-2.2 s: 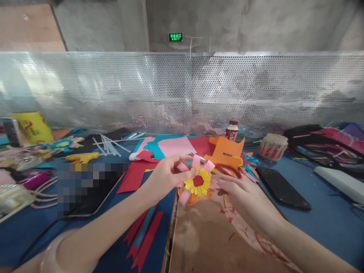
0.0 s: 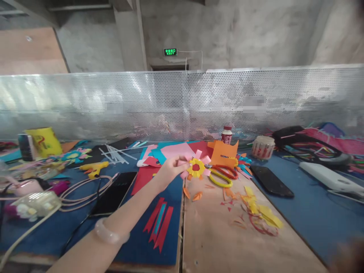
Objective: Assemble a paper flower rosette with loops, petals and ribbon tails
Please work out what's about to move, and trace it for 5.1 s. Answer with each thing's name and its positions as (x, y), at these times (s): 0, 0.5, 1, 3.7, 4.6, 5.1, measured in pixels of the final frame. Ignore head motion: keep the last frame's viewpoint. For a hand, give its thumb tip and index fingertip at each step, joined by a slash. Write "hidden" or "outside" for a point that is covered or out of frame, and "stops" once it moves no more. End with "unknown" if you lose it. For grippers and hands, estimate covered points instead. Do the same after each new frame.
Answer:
folded orange paper petal: (187, 193) (187, 193) (187, 193) (185, 190) (189, 157) (192, 157)
pink and yellow paper flower: (196, 168) (178, 165) (175, 163) (174, 169) (185, 170) (187, 169)
left hand: (190, 165)/(190, 161) (174, 161)/(174, 155) (171, 160)/(172, 153) (171, 165)/(170, 158) (182, 166)/(182, 156) (183, 165)/(184, 157)

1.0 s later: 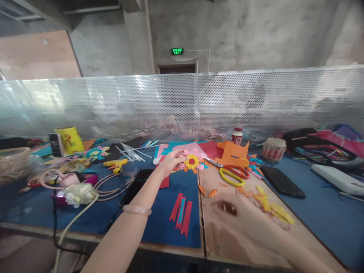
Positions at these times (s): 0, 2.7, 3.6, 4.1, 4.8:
folded orange paper petal: (202, 190) (201, 187) (205, 157) (208, 157) (208, 158)
pink and yellow paper flower: (192, 162) (190, 167) (202, 169) (204, 167) (205, 167)
left hand: (189, 159)/(188, 152) (188, 163)/(185, 156) (199, 165)/(197, 156) (201, 164)/(200, 156) (202, 164)/(202, 156)
right hand: (215, 214)/(212, 217) (203, 191)/(201, 186) (211, 156)/(209, 158) (213, 156)/(212, 156) (214, 157)/(213, 159)

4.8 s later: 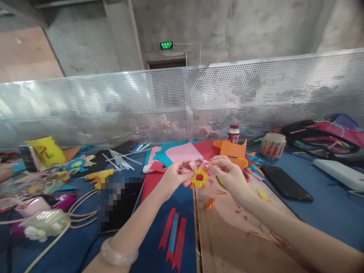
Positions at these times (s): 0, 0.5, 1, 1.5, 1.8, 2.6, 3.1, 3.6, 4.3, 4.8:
folded orange paper petal: (202, 165) (201, 164) (201, 166) (203, 166) (209, 167) (205, 166) (218, 156) (204, 171) (204, 172) (195, 168)
pink and yellow paper flower: (200, 177) (200, 177) (200, 178) (199, 178) (200, 178) (200, 177) (193, 181) (196, 185) stops
left hand: (195, 173)/(196, 163) (197, 174)/(197, 162) (198, 173)/(196, 164) (196, 173)/(196, 165) (197, 174)/(197, 166) (196, 173)/(195, 168) (190, 175)/(190, 171) (203, 178)/(203, 174) (208, 181)/(211, 184) (199, 171)/(201, 173)
right hand: (209, 165)/(208, 166) (210, 165)/(209, 168) (210, 164)/(210, 170) (212, 166)/(208, 168) (215, 159)/(208, 164) (212, 163)/(210, 165) (223, 154)/(221, 156) (209, 170)/(209, 172) (207, 172)/(202, 173) (225, 165)/(232, 169)

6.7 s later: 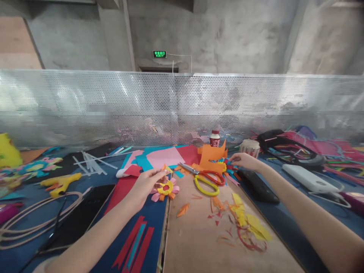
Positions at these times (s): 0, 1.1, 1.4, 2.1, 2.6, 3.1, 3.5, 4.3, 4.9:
blue and orange paper rosette with tails: (229, 165) (234, 154) (234, 159) (230, 163) stops
folded orange paper petal: (165, 168) (168, 170) (163, 167) (168, 169) (183, 170) (186, 179) (187, 187) stops
pink and yellow paper flower: (166, 187) (166, 187) (166, 187) (166, 187) (166, 189) (173, 177) (177, 184) stops
left hand: (167, 171)/(168, 176) (171, 173)/(173, 176) (167, 170)/(170, 172) (168, 174)/(168, 164) (169, 192)/(163, 184) (172, 183)/(168, 172) (170, 189)/(172, 181) (172, 192)/(176, 181) (172, 191)/(175, 180)
right hand: (229, 162)/(229, 162) (244, 145)/(241, 146) (241, 143)/(240, 143) (171, 172)/(169, 169) (184, 171)/(186, 176) (197, 179)/(194, 183) (198, 187)/(194, 191) (194, 191)/(190, 192) (198, 190)/(195, 192)

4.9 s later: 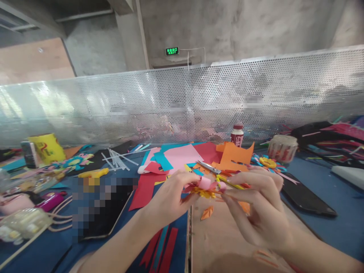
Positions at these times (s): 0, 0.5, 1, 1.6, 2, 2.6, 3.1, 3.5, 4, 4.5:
pink and yellow paper flower: (204, 187) (206, 193) (205, 191) (207, 194) (205, 191) (206, 190) (206, 193) (205, 191) (207, 204) (205, 203)
left hand: (195, 192)/(200, 180) (200, 196)/(204, 190) (197, 194)/(202, 189) (201, 197)/(204, 194) (199, 195)/(200, 184) (198, 194)/(202, 180) (201, 196)/(202, 193) (203, 197)/(204, 171) (210, 202)/(209, 170) (209, 203)/(206, 169)
right hand: (230, 194)/(226, 197) (229, 201)/(222, 203) (226, 203)/(218, 203) (234, 201)/(230, 205) (230, 197)/(226, 199) (229, 195)/(228, 201) (232, 196)/(230, 200) (235, 183)/(230, 186) (216, 181)/(214, 191) (222, 175)/(222, 185)

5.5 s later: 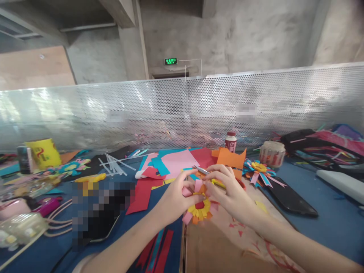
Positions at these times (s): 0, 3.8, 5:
pink and yellow paper flower: (199, 204) (186, 196) (192, 201)
left hand: (206, 198)/(198, 172) (188, 192)/(190, 176) (194, 196)/(195, 176)
right hand: (207, 183)/(203, 184) (225, 260)/(220, 256) (212, 195)/(206, 186)

